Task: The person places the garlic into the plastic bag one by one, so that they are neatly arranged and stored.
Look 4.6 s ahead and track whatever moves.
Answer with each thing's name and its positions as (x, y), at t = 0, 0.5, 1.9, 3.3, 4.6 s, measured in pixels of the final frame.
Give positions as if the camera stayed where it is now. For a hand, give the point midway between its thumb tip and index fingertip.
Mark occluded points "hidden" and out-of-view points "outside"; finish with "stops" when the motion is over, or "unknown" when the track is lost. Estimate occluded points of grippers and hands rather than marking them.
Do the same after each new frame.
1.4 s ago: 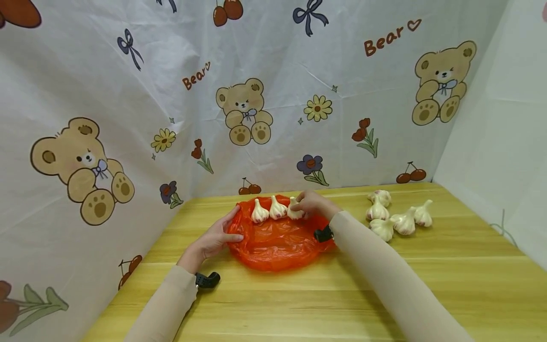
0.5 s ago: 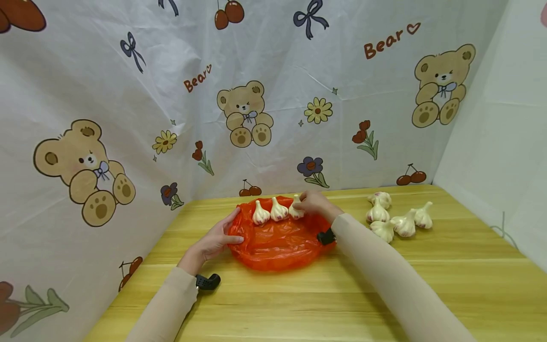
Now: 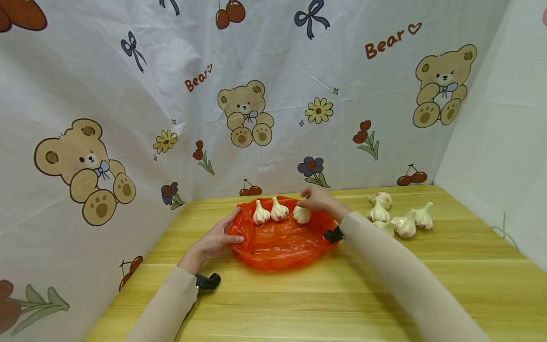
white garlic bulb: (385, 228) (385, 228) (385, 228) (382, 232) (374, 240)
right hand: (303, 201) (305, 200) (356, 209) (386, 228) (376, 240)

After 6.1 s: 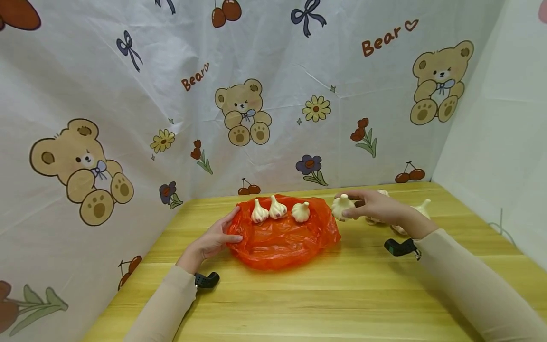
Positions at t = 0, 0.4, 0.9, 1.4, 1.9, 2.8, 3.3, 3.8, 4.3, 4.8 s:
white garlic bulb: (343, 208) (320, 205) (296, 201) (276, 204) (266, 211) (259, 223) stops
right hand: (344, 207) (321, 202) (297, 201) (276, 206) (269, 211) (262, 228) (264, 224) (267, 223) (270, 219) (277, 216)

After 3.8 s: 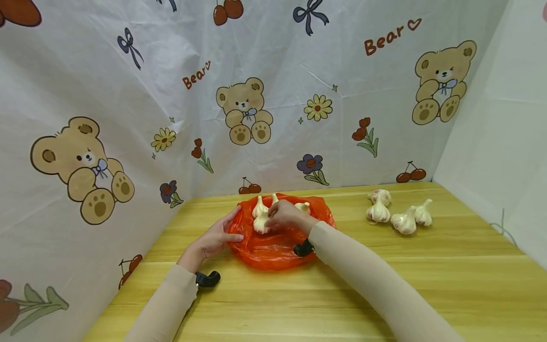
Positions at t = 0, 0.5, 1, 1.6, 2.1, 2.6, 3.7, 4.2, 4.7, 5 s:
right hand: (269, 223) (272, 219) (279, 216) (292, 219) (317, 216) (348, 209) (415, 192) (430, 190) (432, 195) (427, 200)

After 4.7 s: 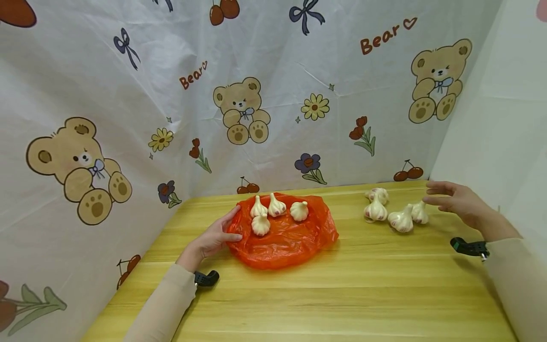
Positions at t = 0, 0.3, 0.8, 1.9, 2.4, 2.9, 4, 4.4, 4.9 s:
white garlic bulb: (420, 214) (420, 214) (420, 213) (423, 206) (426, 195) (405, 190) (352, 201) (334, 203) (316, 202)
right hand: (429, 193) (423, 198) (419, 206) (422, 207) (427, 196) (407, 191) (352, 205) (335, 207) (316, 207)

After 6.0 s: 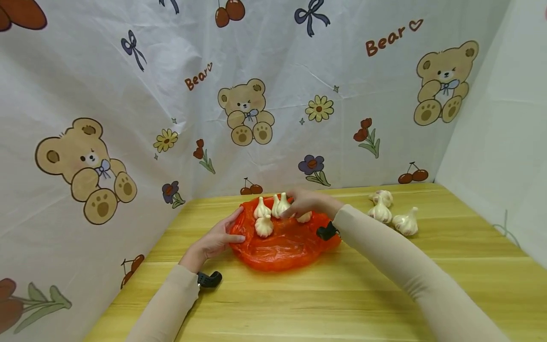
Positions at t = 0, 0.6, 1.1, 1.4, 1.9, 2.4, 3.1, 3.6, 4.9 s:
white garlic bulb: (284, 209) (280, 219) (280, 222) (280, 222) (284, 222) stops
right hand: (284, 211) (283, 221) (284, 224) (283, 224) (287, 218) (293, 219) (324, 215) (348, 211) (415, 202)

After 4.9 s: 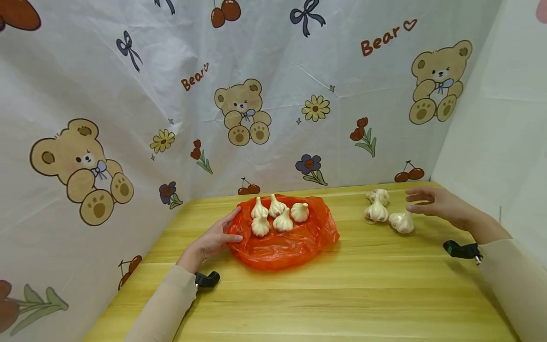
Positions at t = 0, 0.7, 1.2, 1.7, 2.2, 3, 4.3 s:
white garlic bulb: (402, 222) (402, 221) (401, 220) (401, 221) (403, 218) (398, 204) (337, 197)
right hand: (411, 200) (405, 214) (403, 221) (403, 223) (405, 221) (400, 207) (339, 201)

